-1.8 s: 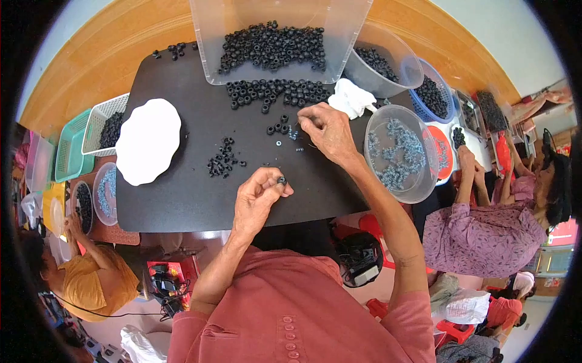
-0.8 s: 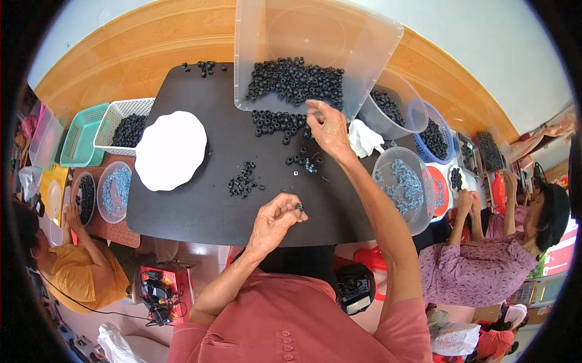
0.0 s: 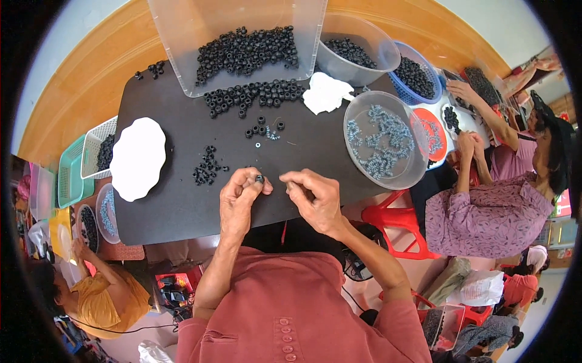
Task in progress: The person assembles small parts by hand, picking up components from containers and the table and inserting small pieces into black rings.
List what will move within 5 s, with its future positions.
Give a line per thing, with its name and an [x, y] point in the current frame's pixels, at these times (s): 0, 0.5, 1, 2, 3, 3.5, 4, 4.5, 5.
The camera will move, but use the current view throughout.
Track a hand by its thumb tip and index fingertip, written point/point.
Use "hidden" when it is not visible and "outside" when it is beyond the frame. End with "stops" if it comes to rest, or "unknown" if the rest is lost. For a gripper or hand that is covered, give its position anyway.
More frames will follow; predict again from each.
black plastic ring: [259, 179] [255, 178] [253, 178] [255, 179] [260, 179] [266, 179] [269, 182] [264, 197] [248, 199]
left hand: [258, 181]/[261, 179] [253, 182]/[256, 174] [253, 182]/[255, 176] [254, 184]/[257, 176] [261, 181]/[262, 178] [265, 185]/[266, 178] [268, 187]/[269, 178] [262, 203]/[262, 196] [249, 207]/[248, 198]
right hand: [292, 185]/[285, 178] [291, 164]/[285, 153] [387, 131]/[381, 128] [387, 132]/[384, 127] [339, 153]/[335, 142] [281, 171]/[278, 165] [366, 138]/[365, 131] [266, 140]/[261, 133] [239, 169]/[233, 162]

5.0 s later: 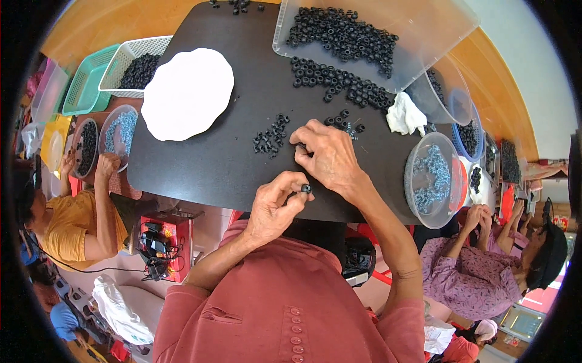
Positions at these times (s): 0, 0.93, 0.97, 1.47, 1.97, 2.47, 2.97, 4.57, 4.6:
black plastic ring: [306, 189] [322, 178] [323, 178] [329, 182] [331, 185] [334, 185] [334, 183] [337, 181] [338, 180]
left hand: [303, 196]/[306, 187] [318, 184]/[319, 181] [319, 184]/[319, 181] [323, 186]/[327, 181] [325, 186]/[333, 180] [327, 188]/[335, 184] [327, 187]/[335, 184] [331, 181]/[337, 177] [330, 181]/[337, 178]
right hand: [302, 152]/[300, 143] [332, 184]/[327, 174] [332, 184]/[327, 173] [340, 185]/[337, 177] [341, 189]/[336, 181] [344, 188]/[338, 182] [342, 187]/[336, 178] [337, 190]/[342, 172] [336, 191]/[342, 172]

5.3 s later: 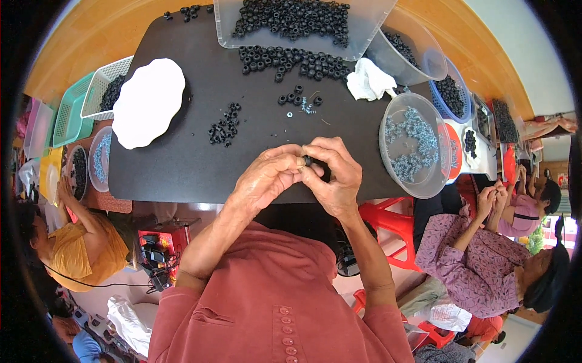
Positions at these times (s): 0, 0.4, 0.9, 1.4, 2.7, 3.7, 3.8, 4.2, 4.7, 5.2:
black plastic ring: [307, 161] [300, 162] [298, 158] [294, 157] [291, 164] [292, 162] [294, 157] [300, 133] [308, 132] [305, 132]
left hand: [296, 157]/[307, 155] [290, 158]/[298, 156] [291, 156]/[300, 151] [293, 158]/[299, 150] [283, 39]/[270, 14] [302, 34]/[298, 11] [297, 20]/[292, 4] [254, 48]/[260, 51] [239, 143]/[246, 139] [239, 150]/[247, 145]
right hand: [303, 166]/[307, 149] [298, 168]/[300, 151] [299, 164]/[298, 147] [303, 163]/[298, 148] [291, 169]/[293, 150] [290, 171]/[292, 150] [292, 168]/[294, 148] [298, 143]/[302, 125] [306, 143]/[313, 123] [285, 42]/[291, 20]

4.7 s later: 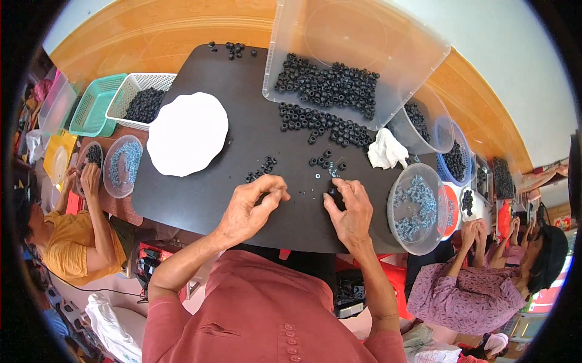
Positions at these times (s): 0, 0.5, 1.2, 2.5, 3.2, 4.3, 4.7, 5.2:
handful of black rings: hidden hidden [314, 84] [328, 88] [266, 136] [132, 206] [121, 207] [103, 179]
clear round bowl of black rings: [90, 162] [90, 162] [90, 162] [90, 162] [90, 162] [90, 162] [90, 162] [136, 190]
left hand: [277, 194]/[283, 191] [277, 200]/[283, 196] [265, 212]/[268, 207] [256, 218]/[263, 216] [218, 246]/[226, 247] [147, 233]/[158, 228] [128, 234]/[138, 221] [127, 237]/[134, 230]
right hand: [328, 199]/[336, 184] [321, 104]/[329, 84] [307, 90]/[310, 73] [329, 70]/[324, 68] [261, 110]/[254, 108] [119, 187]/[117, 189] [108, 189]/[105, 189] [92, 172]/[93, 173]

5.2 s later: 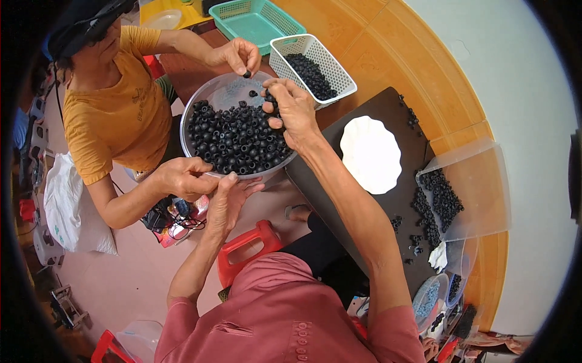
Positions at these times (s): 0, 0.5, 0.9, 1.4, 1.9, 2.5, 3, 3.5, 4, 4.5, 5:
clear round bowl of black rings: [238, 127] [254, 123] [268, 131] [275, 148] [283, 153] stops
left hand: [234, 174]/[245, 173] [242, 173]/[252, 174] [261, 182]/[272, 185] [270, 206]/[284, 204] [323, 264]/[324, 255] [384, 264]/[389, 255] [405, 230]/[409, 228] [398, 234]/[404, 232] [397, 236]/[403, 234] [395, 237]/[401, 235] [388, 237]/[394, 235]
right hand: [269, 85]/[264, 86] [260, 77]/[251, 79] [278, 82]/[275, 86] [385, 161]/[368, 187] [435, 199]/[438, 193] [428, 193]/[431, 189] [426, 190]/[428, 185] [428, 180]/[433, 176] [436, 183]/[436, 178] [420, 185]/[432, 179] [421, 176]/[428, 172]

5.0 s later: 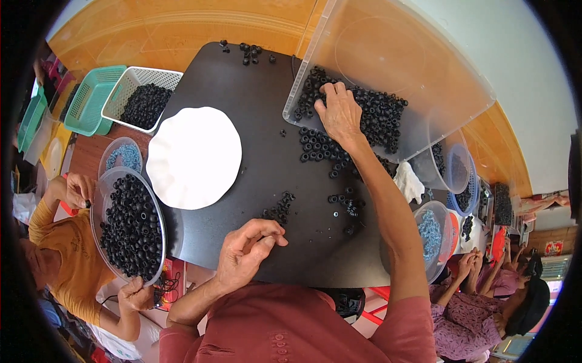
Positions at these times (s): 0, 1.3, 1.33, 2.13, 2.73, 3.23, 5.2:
handful of black rings: [326, 100] [155, 186] [142, 190] hidden hidden hidden hidden
left hand: [271, 239]/[279, 232] [260, 287]/[266, 280] [258, 288]/[264, 280] [243, 290]/[250, 282] [300, 279]/[299, 277] [293, 243]/[295, 235] [331, 283]/[333, 281]
right hand: [317, 102]/[325, 91] [139, 162]/[148, 182] [126, 167]/[137, 187] [95, 214]/[98, 208] [267, 263]/[278, 272] [352, 247]/[344, 259] [363, 231]/[360, 229]

